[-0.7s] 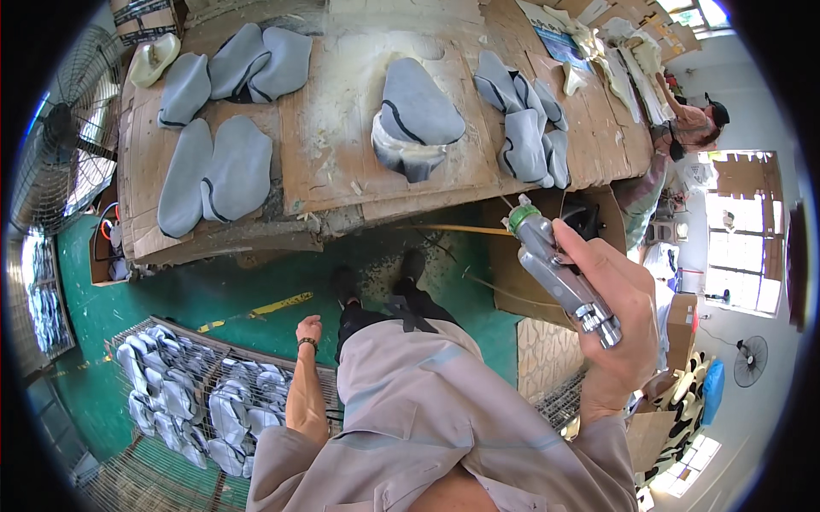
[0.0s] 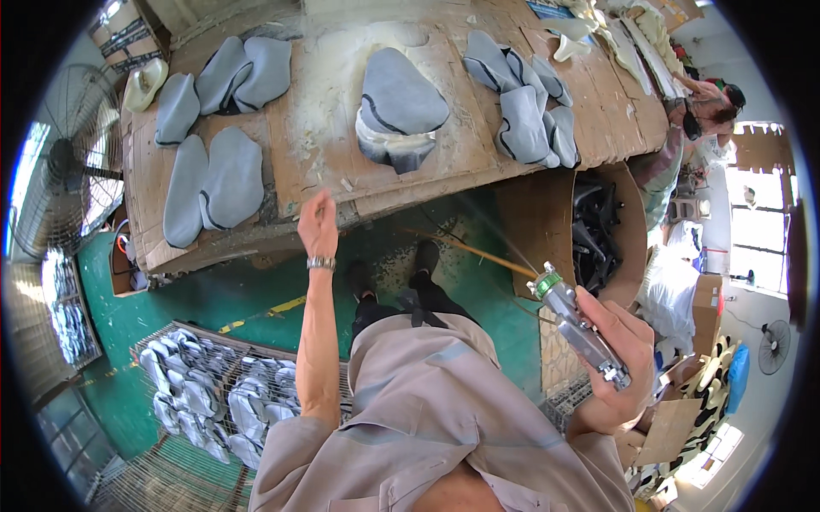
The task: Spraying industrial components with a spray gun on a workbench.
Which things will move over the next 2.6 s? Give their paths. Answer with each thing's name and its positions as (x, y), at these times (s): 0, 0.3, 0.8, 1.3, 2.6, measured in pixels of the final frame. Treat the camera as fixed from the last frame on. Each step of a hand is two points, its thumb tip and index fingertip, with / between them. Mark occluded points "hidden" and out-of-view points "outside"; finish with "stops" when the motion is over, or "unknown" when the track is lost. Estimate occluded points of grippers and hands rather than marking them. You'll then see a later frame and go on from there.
metal spray gun with green collar: (577, 325) (618, 281) (635, 250) (641, 196) (615, 162)
left hand: (330, 202)/(327, 192) (381, 117)/(368, 102) (356, 121)/(350, 106) (366, 122)/(363, 106) (349, 162)/(346, 149)
right hand: (579, 354)/(588, 289) (610, 302)/(621, 256) (640, 265)/(637, 220) (641, 213)/(639, 174) (617, 177)/(611, 130)

